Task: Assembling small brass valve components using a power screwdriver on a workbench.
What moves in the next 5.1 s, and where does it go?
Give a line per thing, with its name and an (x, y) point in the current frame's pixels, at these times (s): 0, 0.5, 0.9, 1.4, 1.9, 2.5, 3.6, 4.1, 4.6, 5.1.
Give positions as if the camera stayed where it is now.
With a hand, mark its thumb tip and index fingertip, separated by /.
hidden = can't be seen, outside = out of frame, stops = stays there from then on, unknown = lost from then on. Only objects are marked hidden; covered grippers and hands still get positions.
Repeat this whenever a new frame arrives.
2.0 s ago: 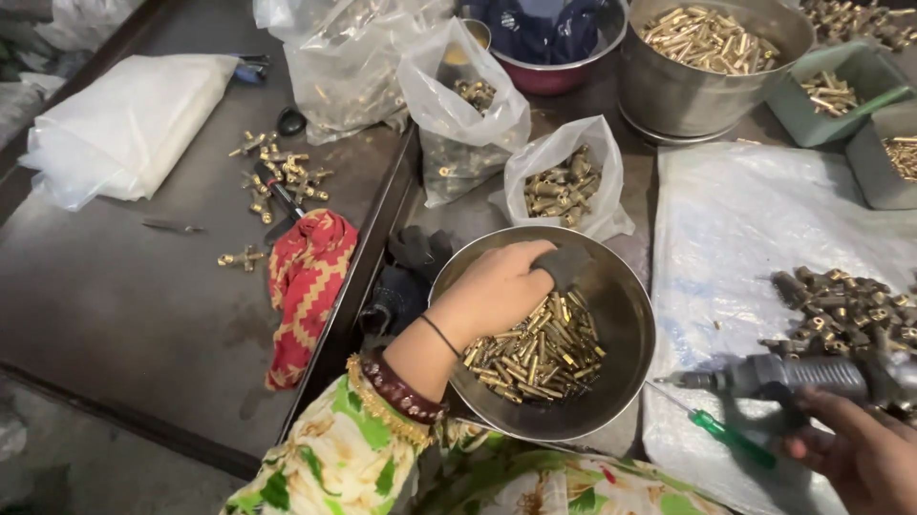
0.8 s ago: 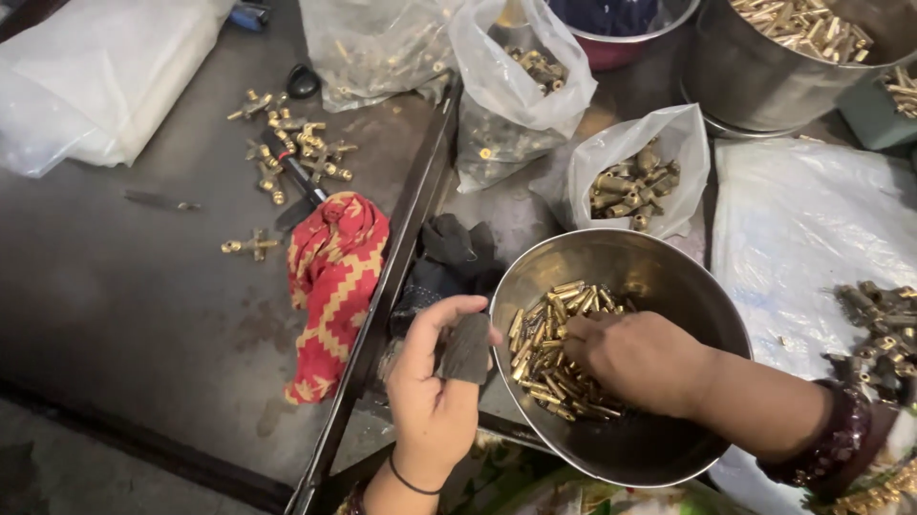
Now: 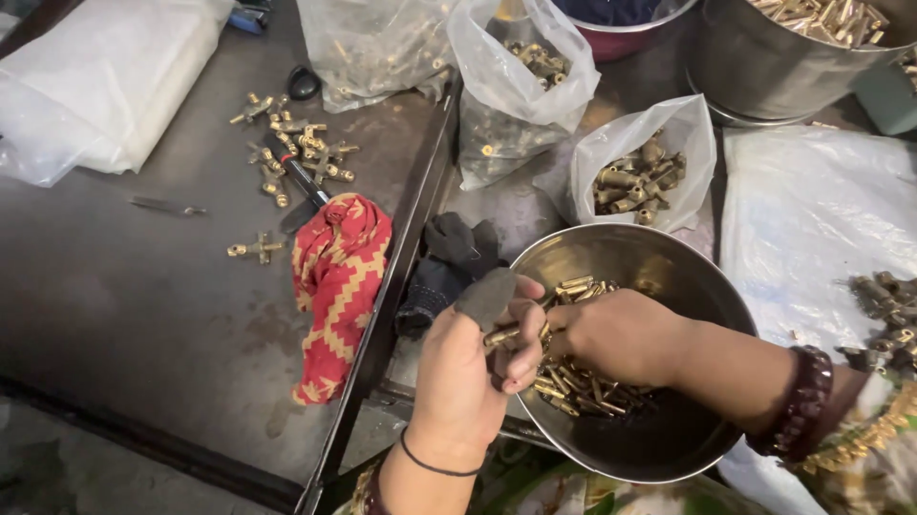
handful of brass pins: (509, 335) (506, 339) (504, 340) (503, 339) (499, 347) (497, 343) (533, 325) (537, 329) (544, 336) (553, 335)
left hand: (486, 282)/(530, 296) (490, 292)/(527, 298) (489, 299)/(524, 301) (487, 300)/(521, 302) (486, 305)/(518, 306) (482, 305)/(516, 305) (514, 272)/(550, 278) (515, 275)/(553, 277) (523, 280)/(564, 288) (523, 275)/(565, 278)
right hand: (576, 358)/(556, 359) (581, 344)/(568, 331) (565, 375)/(574, 366) (542, 380)/(544, 375) (575, 320)/(560, 311) (605, 362)/(593, 351) (615, 363)/(609, 359) (618, 334)/(619, 307) (616, 352)/(634, 349) (646, 308)/(644, 278)

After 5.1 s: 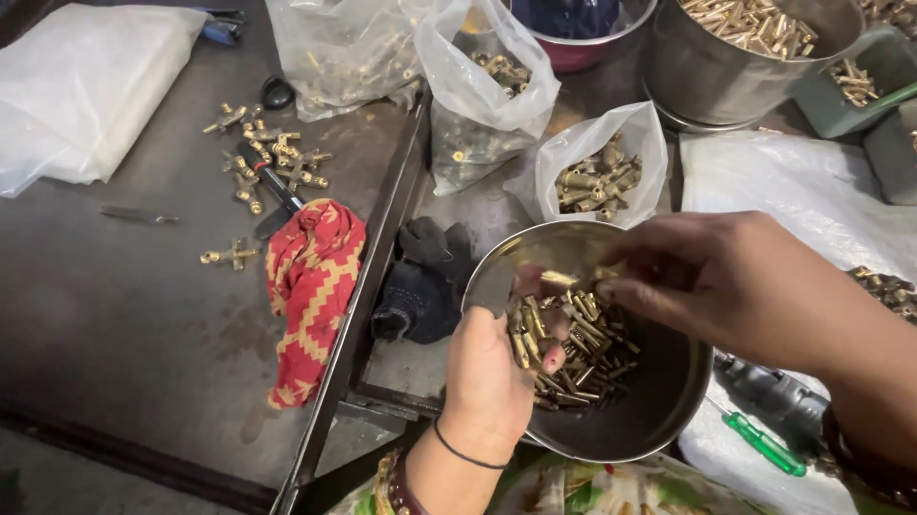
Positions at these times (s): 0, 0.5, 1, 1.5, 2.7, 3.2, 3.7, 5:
handful of brass pins: (530, 329) (539, 329) (541, 320) (576, 286) hidden hidden hidden hidden
left hand: (501, 271)/(542, 273) (513, 278)/(556, 286) (496, 287)/(550, 266) (530, 258)/(590, 229) unknown
right hand: (618, 300)/(616, 272) (618, 345)/(625, 348) (618, 348)/(624, 343) (709, 260)/(655, 240) outside (855, 180)/(817, 172) (692, 285)/(696, 244) (568, 337)/(539, 324)

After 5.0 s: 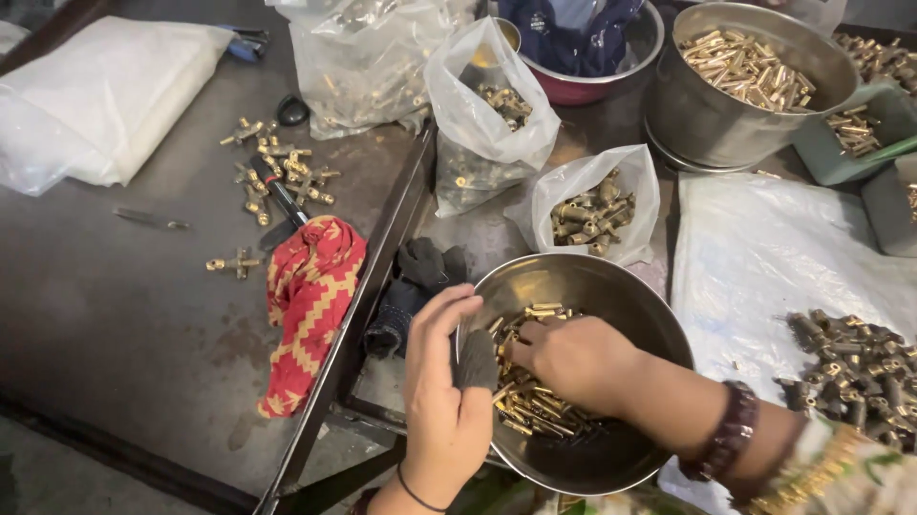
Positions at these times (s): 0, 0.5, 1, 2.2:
steel bowl of brass pins: (573, 373) (577, 389) (577, 389) (588, 355)
small plastic bag of valve bodies: (593, 210) (593, 210) (601, 212) (600, 160)
left hand: (470, 368)/(472, 300) (482, 317)/(489, 258) (559, 214)/(541, 235) (304, 404)/(283, 348)
right hand: (545, 367)/(518, 352) (650, 243)/(646, 204) (641, 218)/(638, 242) (678, 354)/(668, 323)

